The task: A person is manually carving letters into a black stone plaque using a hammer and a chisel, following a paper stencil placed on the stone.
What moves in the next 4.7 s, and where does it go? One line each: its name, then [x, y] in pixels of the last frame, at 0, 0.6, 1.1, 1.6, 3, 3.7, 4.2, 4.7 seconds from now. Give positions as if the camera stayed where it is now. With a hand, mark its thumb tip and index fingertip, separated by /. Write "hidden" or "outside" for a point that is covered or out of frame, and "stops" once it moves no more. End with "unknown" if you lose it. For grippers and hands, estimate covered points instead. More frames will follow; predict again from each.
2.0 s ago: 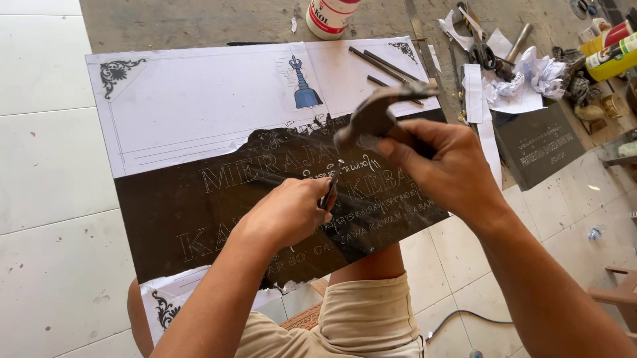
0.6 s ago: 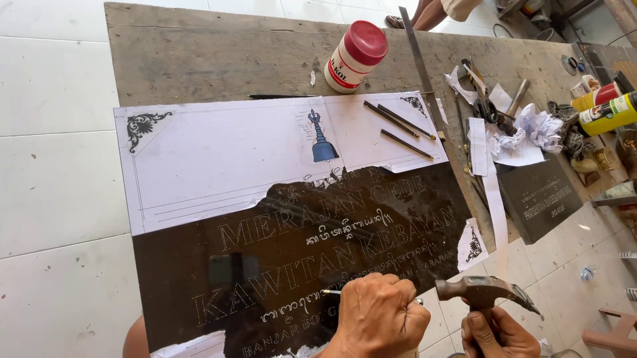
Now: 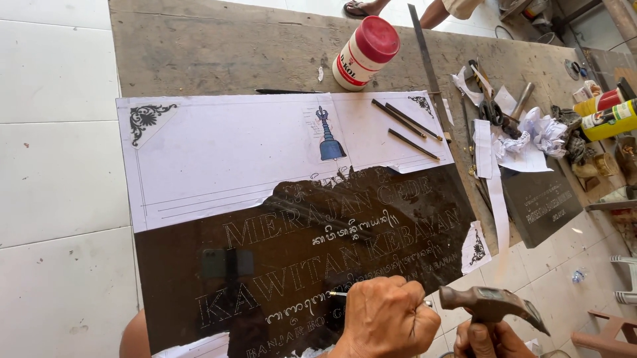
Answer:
claw hammer with dark handle: [488, 314] [493, 315] [480, 285] [463, 245] [444, 221] [425, 314] [389, 246] [396, 201]
thin steel chisel: [378, 298] [380, 297] [372, 281] [363, 267] [119, 273] [231, 274] [290, 274] [319, 244]
left hand: [419, 308]/[404, 319] [417, 307]/[401, 317] [409, 278]/[394, 291] [393, 254]/[385, 267] [150, 258]/[152, 251] [311, 281]/[310, 270] [310, 266]/[296, 277] [332, 257]/[319, 257]
right hand: [477, 325]/[466, 315] [481, 321]/[472, 314] [476, 283]/[464, 274] [454, 244]/[440, 231] [426, 237]/[416, 222] [407, 345]/[410, 315] [368, 270]/[369, 248] [376, 209]/[376, 206]

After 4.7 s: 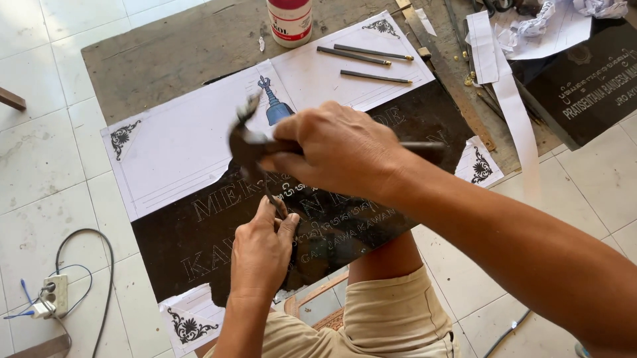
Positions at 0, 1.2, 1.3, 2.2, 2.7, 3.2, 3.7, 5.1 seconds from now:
claw hammer with dark handle: [297, 148] [270, 163] [276, 155] [284, 162] [257, 189] [240, 215] [246, 258] [293, 141]
thin steel chisel: [280, 207] [270, 216] [250, 214] [282, 212] [274, 224] [271, 232] hidden [274, 219]
left hand: [294, 216]/[285, 218] [291, 219]/[283, 226] [278, 216]/[269, 219] [299, 223]/[290, 227] [295, 229]/[285, 234] [293, 238]/[283, 224] [290, 262]/[284, 262] [294, 224]/[284, 224]
right hand: [267, 162]/[283, 158] [241, 183]/[265, 176] [247, 172]/[265, 165] [251, 183]/[275, 170] [227, 211]/[253, 195] [216, 240]/[249, 223] [224, 279]/[248, 257] [267, 156]/[271, 144]

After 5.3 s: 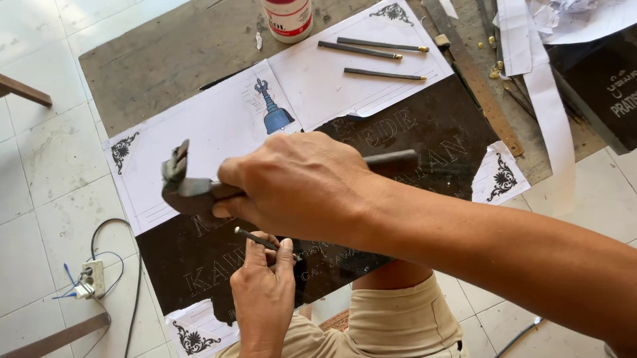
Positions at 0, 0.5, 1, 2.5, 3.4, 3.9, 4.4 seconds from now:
claw hammer with dark handle: [251, 185] [213, 224] [210, 243] [267, 312] [242, 239] [295, 204] [271, 213]
thin steel chisel: [264, 243] hidden hidden hidden [273, 256] [276, 239] [266, 255]
left hand: [287, 243]/[279, 244] [270, 318]/[279, 323] [263, 333]/[254, 324] [305, 342]/[301, 346] [292, 251]/[284, 243] [310, 282]/[304, 256] [289, 249]/[279, 253]
right hand: [219, 206]/[250, 194] [204, 239]/[220, 246] [214, 247]/[222, 267] [259, 306]/[276, 318] [219, 261]/[250, 244] [262, 230]/[272, 204] [233, 243]/[241, 219]

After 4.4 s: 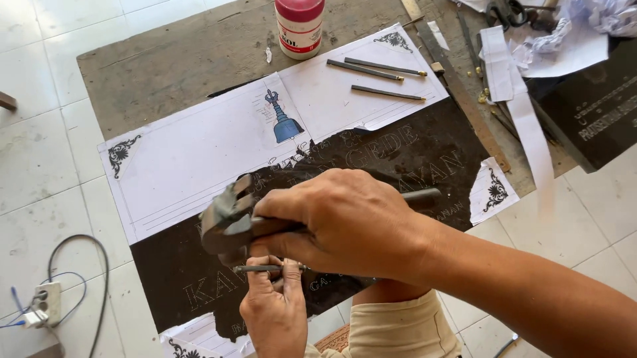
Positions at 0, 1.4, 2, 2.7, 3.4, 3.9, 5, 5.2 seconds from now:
claw hammer with dark handle: [294, 219] [329, 161] [320, 249] [268, 225] [280, 196] [257, 222] [324, 198] [344, 179]
thin steel chisel: [267, 268] [294, 229] [268, 272] [286, 243] [290, 233] [283, 244] [260, 264] [214, 248]
left hand: [290, 262]/[280, 266] [307, 241]/[297, 245] [299, 265]/[284, 256] [308, 252]/[296, 258] [311, 255]/[301, 252] [308, 255]/[295, 262] [278, 257]/[282, 254] [224, 243]/[218, 219]
right hand: [257, 247]/[262, 224] [297, 180]/[301, 172] [290, 277]/[289, 247] [241, 244]/[261, 229] [255, 213]/[274, 205] [225, 245]/[253, 224] [292, 217]/[296, 196] [315, 197]/[313, 178]

